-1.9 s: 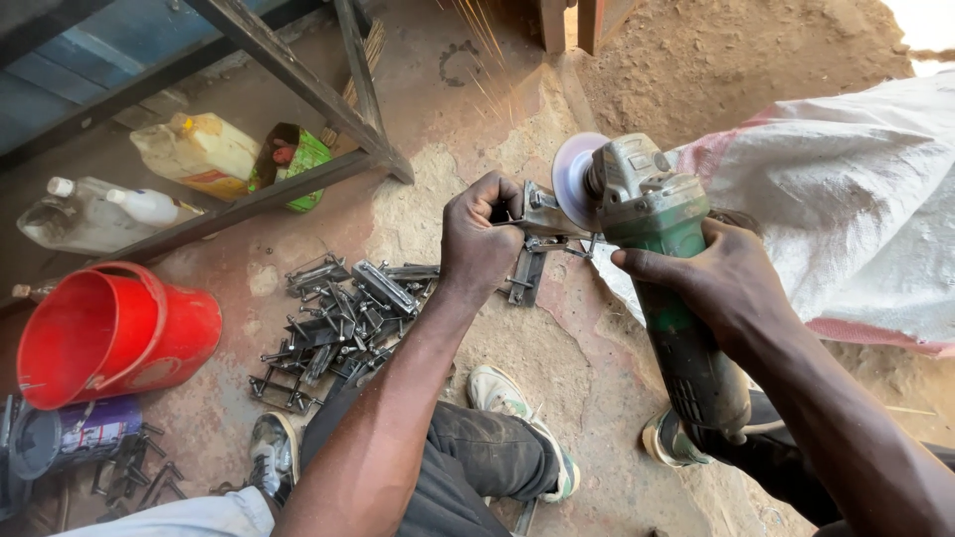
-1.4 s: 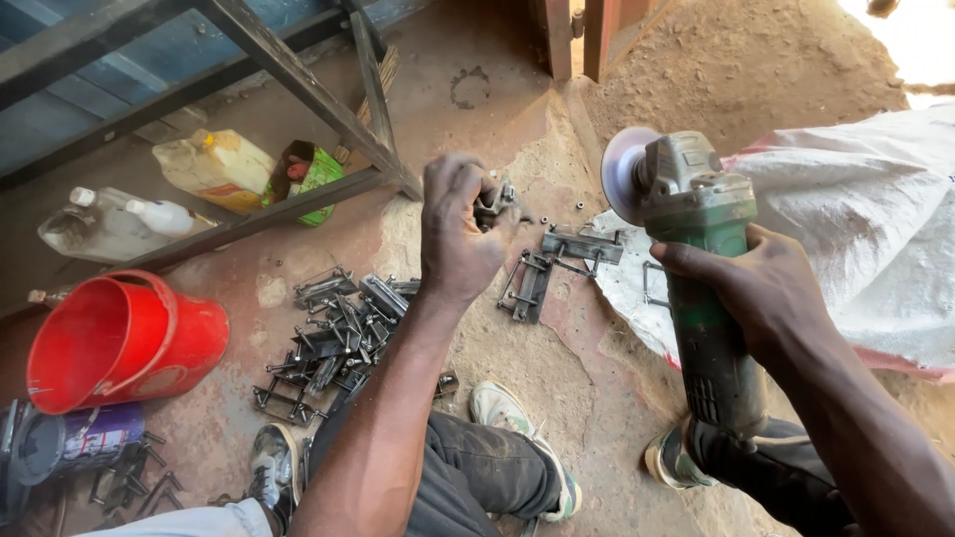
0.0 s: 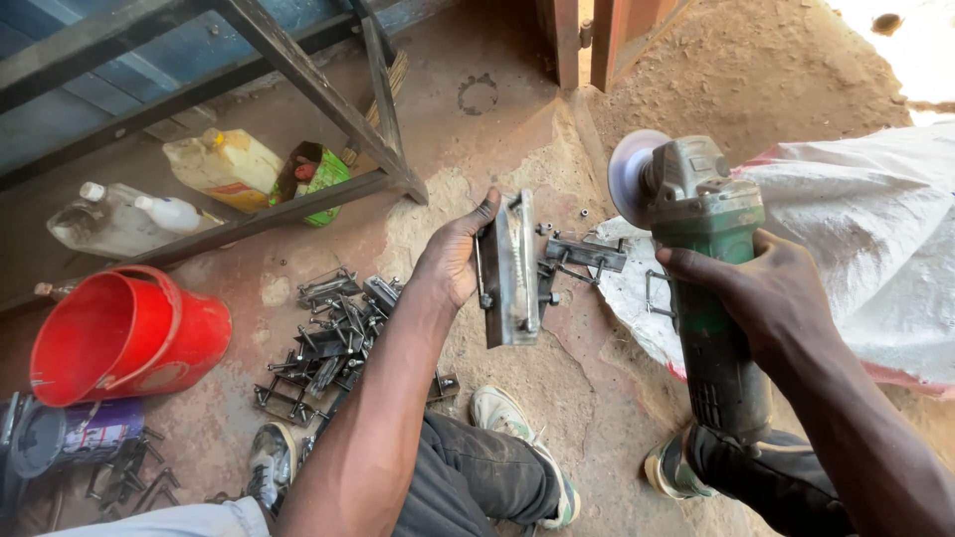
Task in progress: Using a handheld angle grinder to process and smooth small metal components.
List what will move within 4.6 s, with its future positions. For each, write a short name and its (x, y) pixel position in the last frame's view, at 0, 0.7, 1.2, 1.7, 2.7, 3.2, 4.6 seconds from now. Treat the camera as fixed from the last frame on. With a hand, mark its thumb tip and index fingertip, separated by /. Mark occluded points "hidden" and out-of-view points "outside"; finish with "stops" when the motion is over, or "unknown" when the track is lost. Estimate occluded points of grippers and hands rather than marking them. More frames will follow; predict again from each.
green angle grinder: (707, 272) (714, 269) (703, 278) (698, 278) (693, 283) (688, 282) (683, 280)
welded steel bracket with bolts: (510, 272) (530, 269) (548, 278) (553, 289) (563, 289) stops
left hand: (499, 196)/(512, 207) (534, 237)/(530, 214) (548, 241)/(554, 225) (574, 275)/(557, 229) (593, 272)/(567, 239) (602, 280)/(575, 245) (596, 271)/(573, 236)
right hand: (666, 256)/(689, 258) (671, 252)/(694, 257) (656, 262)/(687, 264) (651, 265)/(683, 265) (635, 274)/(688, 256) (627, 270)/(683, 257) (620, 272)/(675, 254)

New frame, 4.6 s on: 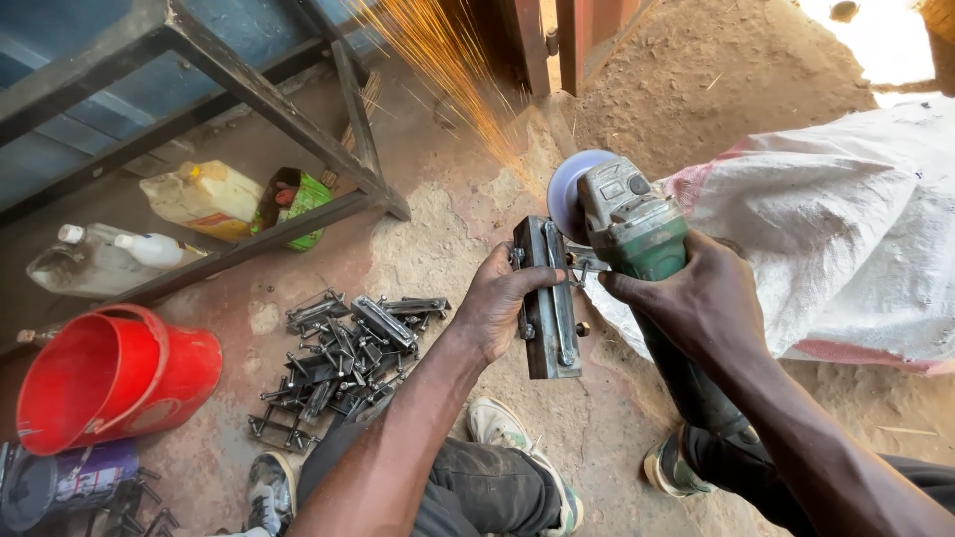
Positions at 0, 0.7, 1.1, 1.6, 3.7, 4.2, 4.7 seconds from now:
green angle grinder: (654, 280) (658, 284) (674, 272) (668, 275) hidden hidden (747, 246)
welded steel bracket with bolts: (546, 298) (548, 294) (552, 300) (554, 302) (399, 332) stops
welded steel bracket with bolts: hidden hidden hidden hidden (477, 298) (477, 298) (524, 311)
left hand: (569, 277)/(546, 244) (570, 275)/(548, 242) (572, 277)/(554, 244) (572, 277)/(555, 246) (348, 272)/(339, 258) (450, 255)/(448, 231) (535, 298)/(530, 291)
right hand: (591, 277)/(646, 255) (600, 280)/(654, 261) (623, 271)/(669, 264) (622, 277)/(656, 260) unknown

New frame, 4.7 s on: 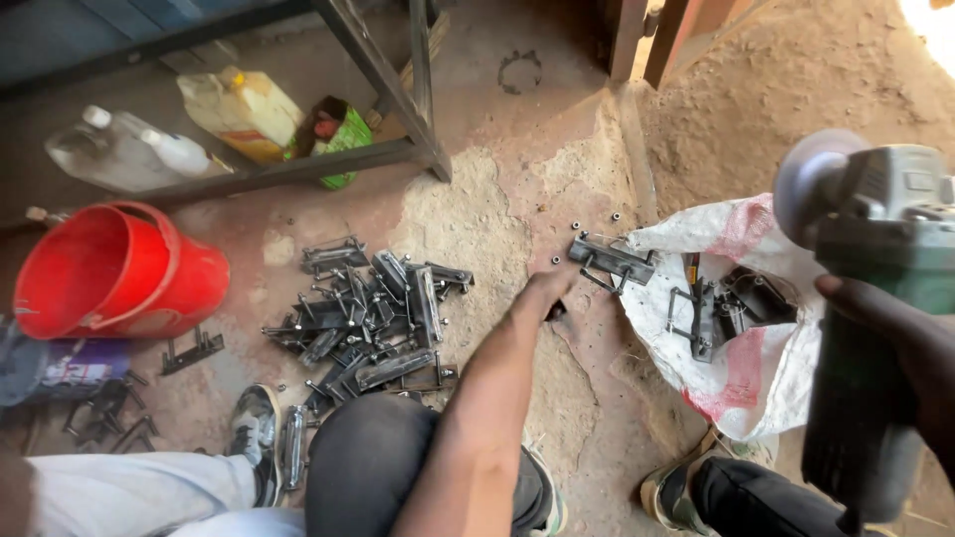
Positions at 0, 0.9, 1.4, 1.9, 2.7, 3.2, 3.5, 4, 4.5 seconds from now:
green angle grinder: (873, 306) (806, 342) (776, 342) (779, 345) (784, 341) (807, 334) (806, 334) (823, 337) (813, 336)
welded steel bracket with bolts: (557, 306) (655, 246) (637, 248) (637, 243) (635, 230) (641, 228) (642, 227) (648, 227) (651, 227)
left hand: (573, 296)/(566, 287) (680, 292)/(654, 235) (643, 272)/(626, 222) (619, 270)/(621, 221) (599, 262)/(626, 208) (603, 262)/(637, 217) (608, 260)/(630, 207) (606, 261)/(638, 220) (612, 255)/(644, 237)
right hand: (821, 283)/(864, 322) (754, 310)/(775, 310) (727, 316)/(752, 313) (727, 318)/(754, 316) (736, 318)/(763, 316) (754, 308)/(786, 314) (755, 309)/(788, 317) (773, 306)/(798, 309) (757, 310)/(791, 319)

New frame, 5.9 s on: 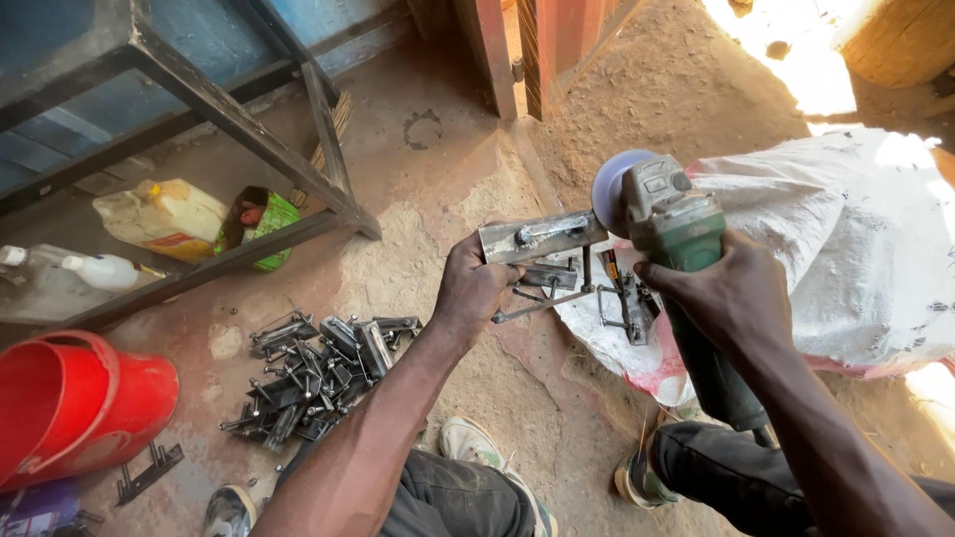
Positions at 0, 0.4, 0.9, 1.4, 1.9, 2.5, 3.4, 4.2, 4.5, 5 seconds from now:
green angle grinder: (688, 277) (680, 286) (678, 289) (674, 293) (671, 295) (692, 281) (688, 287) (695, 281) (687, 286) (680, 291)
welded steel bracket with bolts: (540, 237) (535, 235) (531, 231) (529, 229) (528, 227) (543, 233) (527, 233) (512, 240) (524, 248) (518, 252)
left hand: (517, 277)/(530, 236) (519, 272)/(523, 238) (516, 268)/(515, 219) (513, 266)/(510, 222) (516, 264)/(516, 220) (514, 273)/(524, 233) (518, 252)/(520, 227) (475, 219)/(482, 230) (491, 223)/(469, 225) (478, 226)/(466, 221)
right hand: (642, 275)/(678, 260) (641, 282)/(669, 268) (638, 284)/(664, 268) (632, 286)/(658, 277) (632, 287)/(657, 279) (644, 276)/(673, 263) (642, 275)/(668, 271) (645, 268)/(675, 272) (638, 276)/(667, 275) (633, 279)/(658, 280)

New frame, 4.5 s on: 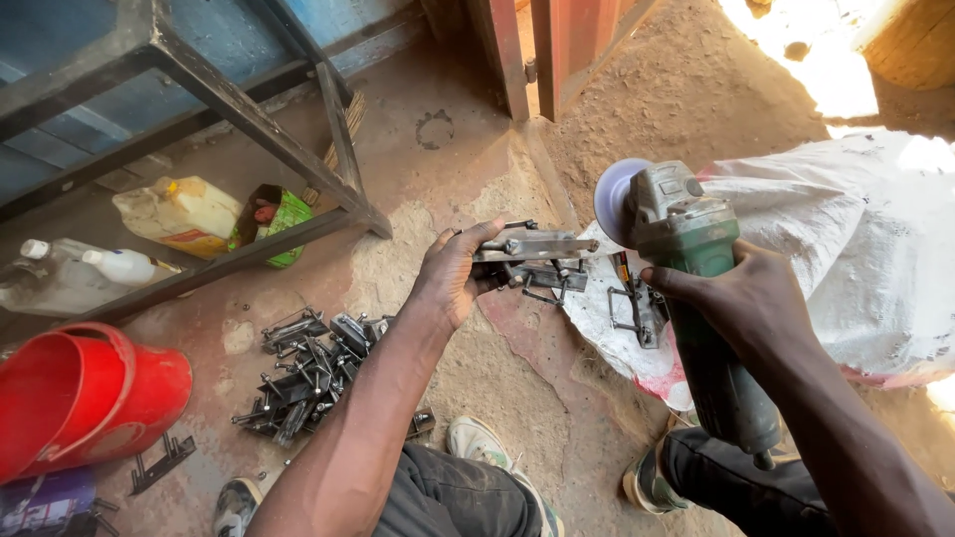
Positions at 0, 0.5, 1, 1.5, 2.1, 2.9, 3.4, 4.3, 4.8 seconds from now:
green angle grinder: (698, 288) (691, 293) (665, 311) (652, 318) (645, 320) stops
welded steel bracket with bolts: (533, 248) (527, 251) (529, 250) (537, 275) (540, 280) (537, 275) stops
left hand: (500, 222)/(479, 224) (487, 225)/(475, 220) (500, 224)/(486, 221) (519, 240)/(490, 239) (522, 245)/(498, 241) (523, 243)/(492, 236) stops
right hand: (649, 276)/(678, 276) (644, 280)/(669, 281) (620, 299)/(644, 294) (598, 307)/(633, 300) (592, 310)/(630, 307) (585, 312)/(624, 300) (587, 311)/(624, 296) (594, 310)/(629, 307) (589, 312)/(625, 308)

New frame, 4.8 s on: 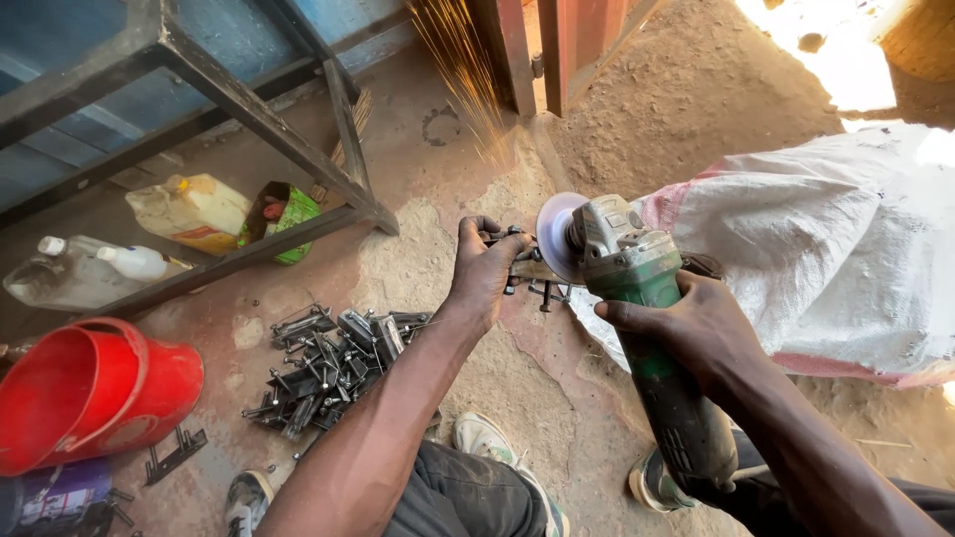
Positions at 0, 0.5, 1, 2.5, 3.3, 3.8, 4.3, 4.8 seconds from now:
green angle grinder: (643, 319) (642, 319) (649, 319) (671, 308) (675, 303) (682, 299) stops
welded steel bracket with bolts: (536, 267) (539, 272) (542, 266) (536, 243) (530, 236) stops
left hand: (525, 237)/(493, 227) (526, 242)/(494, 234) (524, 240)/(491, 230) (511, 217)/(473, 210) (501, 211)/(464, 204) stops
right hand: (592, 309)/(629, 305) (587, 311)/(623, 300) (604, 304)/(637, 300) (622, 294)/(657, 296) (626, 290)/(665, 291) (629, 282)/(671, 286) (627, 282)/(669, 285) (635, 279)/(678, 284)

